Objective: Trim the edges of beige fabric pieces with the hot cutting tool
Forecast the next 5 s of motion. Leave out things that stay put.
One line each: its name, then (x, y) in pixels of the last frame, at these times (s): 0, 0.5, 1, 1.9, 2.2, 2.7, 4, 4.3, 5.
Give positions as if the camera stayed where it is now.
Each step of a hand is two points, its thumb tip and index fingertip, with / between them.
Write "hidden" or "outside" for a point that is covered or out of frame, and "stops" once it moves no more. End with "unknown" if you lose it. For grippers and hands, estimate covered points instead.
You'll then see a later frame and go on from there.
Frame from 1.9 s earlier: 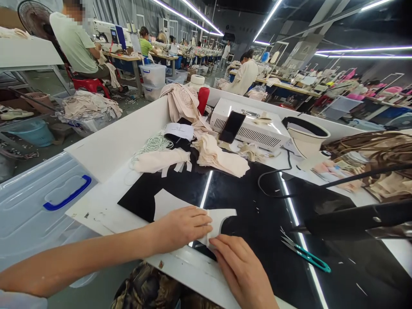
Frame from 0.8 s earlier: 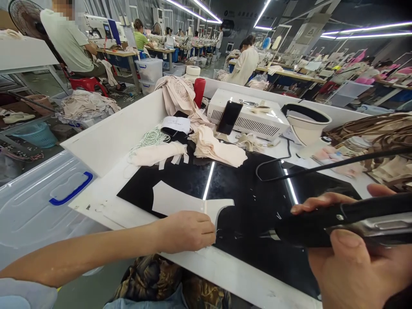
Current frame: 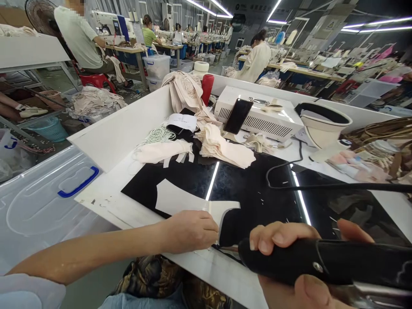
beige fabric piece: (198, 206) (198, 207) (198, 206) (196, 205) (196, 205) (196, 206) (197, 207) (193, 215) (186, 210)
black hot cutting tool: (332, 264) (314, 253) (312, 254) (309, 253) (308, 253) (312, 251) (312, 254) (342, 264) (360, 231)
left hand: (216, 237)/(210, 242) (217, 237)/(214, 241) (213, 232)/(215, 238) (210, 234)/(214, 241) (210, 236)/(214, 237) (208, 235)/(214, 238) (206, 235)/(215, 238) (202, 247)/(213, 251) (230, 233)/(232, 228)
right hand: (311, 273)/(349, 224) (287, 255)/(333, 224) (279, 248)/(327, 223) (277, 244)/(322, 224) (281, 246)/(323, 225) (288, 242)/(307, 215) (273, 241)/(318, 220) (324, 243)/(372, 221) (308, 210)/(367, 199)

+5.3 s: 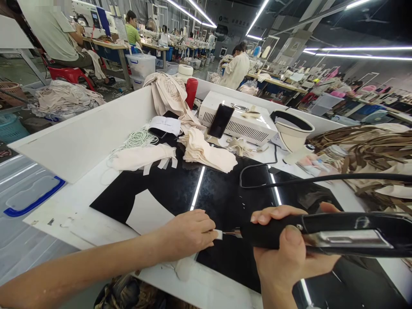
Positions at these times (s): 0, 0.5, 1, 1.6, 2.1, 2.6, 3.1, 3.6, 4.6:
black hot cutting tool: (324, 234) (323, 232) (324, 238) (325, 240) (329, 241) (321, 228) (329, 231) (332, 240) (313, 237)
left hand: (213, 241)/(213, 237) (213, 238)/(210, 239) (215, 237)/(213, 238) (203, 238)/(205, 240) (195, 235)/(203, 240) (196, 235)/(201, 241) (195, 234)/(201, 241) (196, 235)/(202, 241) (199, 236)/(202, 240)
right hand: (280, 218)/(326, 204) (281, 217)/(326, 203) (278, 222)/(324, 208) (280, 227)/(328, 212) (280, 228)/(327, 213) (265, 215)/(308, 199) (274, 216)/(319, 202) (277, 226)/(323, 208) (273, 226)/(322, 209)

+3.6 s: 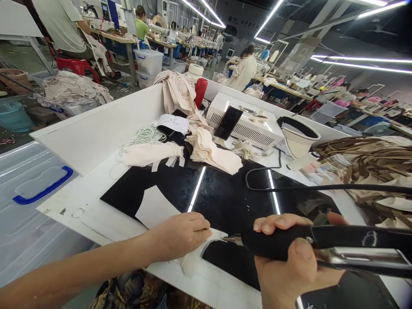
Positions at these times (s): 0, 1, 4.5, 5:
beige fabric piece: (173, 215) (173, 214) (178, 234) (178, 234)
black hot cutting tool: (332, 246) (317, 244) (329, 238) (329, 238)

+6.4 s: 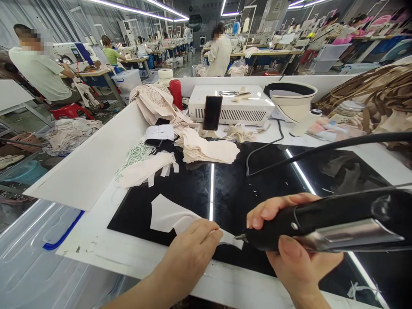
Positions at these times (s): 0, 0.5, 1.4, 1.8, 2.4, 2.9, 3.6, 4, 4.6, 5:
beige fabric piece: (188, 221) (188, 223) (193, 226) (193, 225) (193, 224) (192, 224) (194, 228) (194, 227) (195, 227) (203, 229)
black hot cutting tool: (328, 223) (328, 236) (308, 214) (306, 211) (313, 220) (308, 211) (312, 241) (301, 230) (295, 220) (295, 203)
left hand: (213, 238)/(223, 234) (210, 240)/(222, 237) (232, 275)/(226, 241) (231, 271)/(227, 242) (231, 272)/(227, 242) (229, 271)/(226, 243) (223, 281)/(222, 248) (223, 280)/(220, 249) (225, 279)/(220, 249) (199, 252)/(209, 244)
right hand: (277, 230)/(295, 199) (286, 244)/(301, 207) (259, 223)/(276, 194) (253, 214)/(268, 192) (262, 225)/(278, 199) (257, 218)/(271, 193) (261, 244)/(278, 211) (256, 234)/(277, 205) (241, 223)/(263, 198) (239, 213)/(259, 191)

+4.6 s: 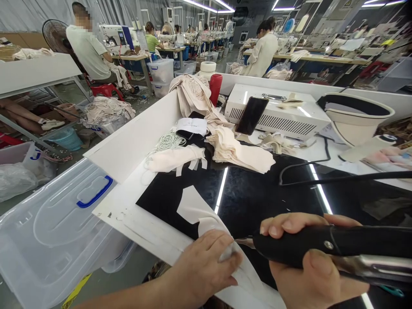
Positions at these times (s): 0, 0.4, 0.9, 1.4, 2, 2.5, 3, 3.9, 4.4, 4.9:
beige fabric piece: (210, 225) (221, 229) (221, 224) (219, 223) (218, 223) (218, 219) (216, 219) (215, 219) (223, 237) (225, 245)
black hot cutting tool: (338, 251) (346, 237) (411, 306) outside outside outside (409, 293) (391, 269) (403, 289) (394, 289)
left hand: (239, 285)/(239, 255) (219, 250)/(230, 245) (224, 239)/(231, 228) (224, 239)/(230, 230) (246, 258)/(249, 258) (244, 255)/(249, 255) (242, 255)/(249, 257) (241, 254)/(248, 257) (247, 270)/(245, 259) (233, 246)/(239, 244)
right hand: (311, 240)/(334, 220) (302, 228)/(329, 211) (411, 308)/outside (385, 292)/(397, 259) (375, 294)/(391, 261) (382, 302)/(398, 266) (376, 281)/(393, 252) (341, 249)/(369, 234) (360, 274)/(375, 245) (357, 273)/(375, 247)

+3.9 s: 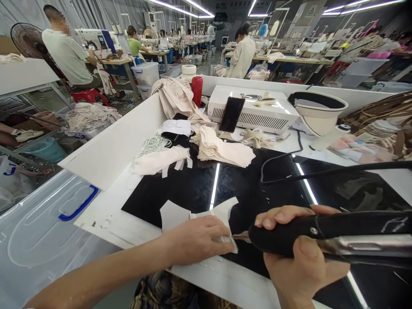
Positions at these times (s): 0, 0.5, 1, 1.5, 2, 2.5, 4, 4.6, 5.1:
beige fabric piece: (202, 216) (210, 233) (212, 240) stops
black hot cutting tool: (332, 237) (338, 251) (332, 252) (324, 252) (314, 239) (310, 228) (318, 228) (323, 214) (308, 201)
left hand: (227, 246)/(234, 248) (233, 261)/(231, 250) (219, 240)/(225, 237) (220, 253)/(226, 241) (220, 254)/(226, 242) (220, 256)/(225, 242) (209, 232)/(215, 232) stops
right hand: (296, 227)/(318, 210) (306, 245)/(322, 219) (305, 244)/(322, 221) (301, 245)/(321, 222) (285, 227)/(307, 211) (275, 218)/(298, 204) (275, 221)/(297, 204) (262, 208)/(282, 193) (254, 201)/(274, 188)

